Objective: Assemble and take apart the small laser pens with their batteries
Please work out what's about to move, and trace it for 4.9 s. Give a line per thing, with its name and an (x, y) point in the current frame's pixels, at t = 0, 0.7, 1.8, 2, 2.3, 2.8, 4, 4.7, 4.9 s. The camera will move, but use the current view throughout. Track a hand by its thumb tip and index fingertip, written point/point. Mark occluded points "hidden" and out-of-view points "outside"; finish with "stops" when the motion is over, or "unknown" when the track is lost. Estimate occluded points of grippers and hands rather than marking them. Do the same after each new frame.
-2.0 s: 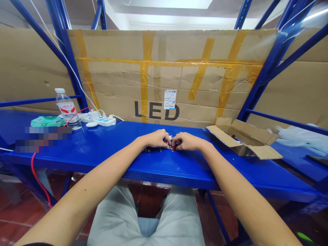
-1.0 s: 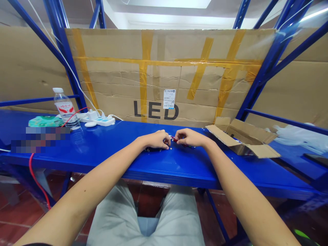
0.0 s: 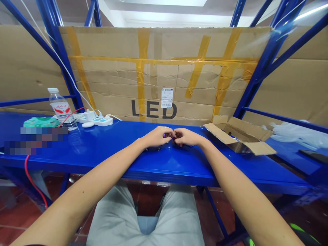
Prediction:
left hand: (170, 138)/(175, 138) (163, 145)/(161, 144) (173, 140)/(174, 140) (170, 137)/(174, 137) (167, 146)/(170, 148) (170, 149)/(171, 150) (158, 143)/(160, 145) (167, 135)/(169, 136) (166, 135)/(168, 136)
right hand: (178, 143)/(176, 139) (178, 145)/(175, 142) (178, 142)/(173, 139) (179, 142)/(176, 139) (179, 143)/(177, 140) (179, 144)/(176, 140) (176, 142)/(175, 139) (175, 141)/(174, 139) (172, 138)/(172, 138)

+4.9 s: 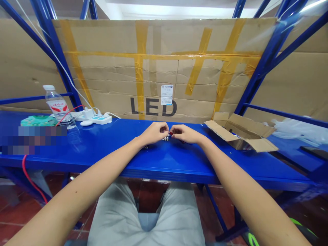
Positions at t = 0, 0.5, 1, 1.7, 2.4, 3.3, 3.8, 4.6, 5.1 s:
red laser pen: (171, 133) (171, 130) (171, 131) (171, 131) (171, 132) (170, 127) (165, 121) (166, 124) (166, 127)
red pen end cap with keychain: hidden hidden hidden hidden hidden hidden (179, 139) (174, 136) (174, 125)
left hand: (166, 132)/(168, 133) (165, 131)/(166, 132) (167, 131)/(167, 133) (167, 132)/(168, 133) (167, 132)/(168, 133) (174, 136)/(172, 121) (171, 127)/(166, 116) (169, 130)/(169, 119) (167, 130)/(170, 127)
right hand: (172, 136)/(172, 136) (172, 133)/(169, 130) (170, 131)/(168, 135) (171, 131)/(168, 134) (171, 131)/(172, 137) (177, 123)/(176, 128) (180, 140)/(180, 140) (176, 135)/(177, 134) (175, 129)/(173, 125)

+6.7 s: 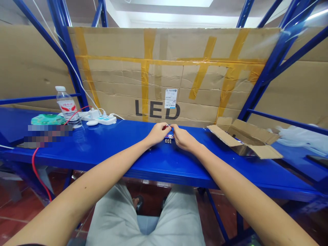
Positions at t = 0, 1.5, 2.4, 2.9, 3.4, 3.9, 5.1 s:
red laser pen: (166, 127) (171, 126) (174, 129) stops
left hand: (172, 127)/(167, 132) (168, 124)/(168, 125) (158, 113)/(168, 120) stops

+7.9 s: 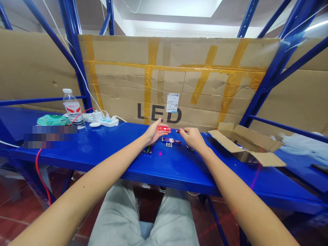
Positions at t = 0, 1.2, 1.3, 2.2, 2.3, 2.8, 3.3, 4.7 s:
red laser pen: (178, 131) (177, 134) (177, 134) (173, 135) (173, 135) (172, 134) (170, 136) hidden
left hand: (160, 117)/(169, 126) (160, 116)/(168, 125) (160, 116)/(168, 125) (175, 139)/(175, 135) (174, 138)/(174, 135) (169, 133)/(169, 133) (167, 134)/(167, 135) (153, 143)/(155, 142)
right hand: (180, 129)/(186, 138) (178, 131)/(186, 139) (178, 131)/(186, 139) (173, 130)/(178, 134) (174, 131)/(177, 133) (178, 136)/(178, 134) (176, 137)/(176, 138) (164, 146)/(158, 146)

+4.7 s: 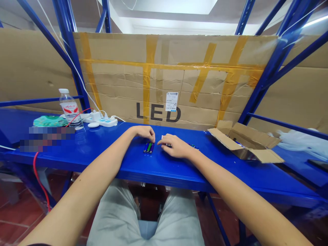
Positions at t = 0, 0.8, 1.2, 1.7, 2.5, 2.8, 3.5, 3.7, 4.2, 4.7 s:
left hand: (153, 142)/(154, 142) (156, 145)/(156, 142) (166, 144)/(164, 142) (167, 144)/(167, 144) (163, 143)/(166, 144) (163, 144)/(165, 145) (172, 136)/(174, 137) (173, 137)/(176, 138) (171, 139)/(176, 140) (165, 144)/(165, 146)
right hand: (164, 145)/(158, 145) (159, 154)/(161, 156) (178, 144)/(181, 141) (175, 143)/(177, 138) (177, 145)/(175, 138) (176, 146)/(174, 142) (176, 145)/(175, 143) (176, 144)/(175, 143) (177, 145)/(177, 143) (177, 147)/(175, 144)

